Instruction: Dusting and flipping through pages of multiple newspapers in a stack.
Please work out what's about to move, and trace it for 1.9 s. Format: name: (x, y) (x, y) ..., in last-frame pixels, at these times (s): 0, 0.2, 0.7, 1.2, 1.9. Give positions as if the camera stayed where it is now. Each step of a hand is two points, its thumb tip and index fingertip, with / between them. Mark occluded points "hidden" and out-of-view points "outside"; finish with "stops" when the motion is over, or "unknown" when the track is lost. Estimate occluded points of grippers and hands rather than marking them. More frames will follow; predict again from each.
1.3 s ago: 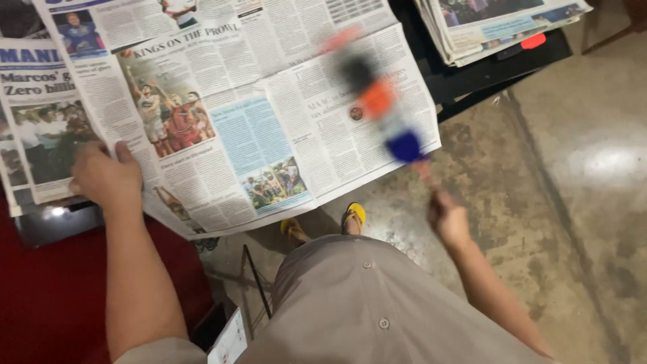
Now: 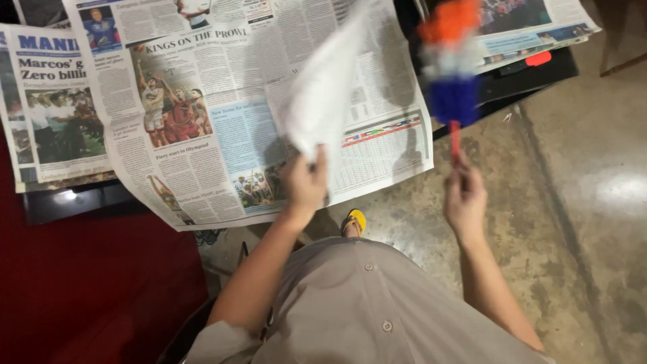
multicolored feather duster: (452, 63) (377, 77) (376, 67) (363, 75) (301, 49)
open newspaper: (273, 106) (271, 110) (275, 111) (286, 115) (266, 109)
left hand: (324, 150)/(324, 162) (250, 181)/(252, 185) (159, 211)/(175, 201) (153, 108)/(150, 117) (152, 140)/(138, 150)
right hand: (452, 172)/(451, 164) (410, 166)/(407, 151) (410, 154)/(408, 139) (406, 157)/(402, 137) (353, 132)/(349, 97)

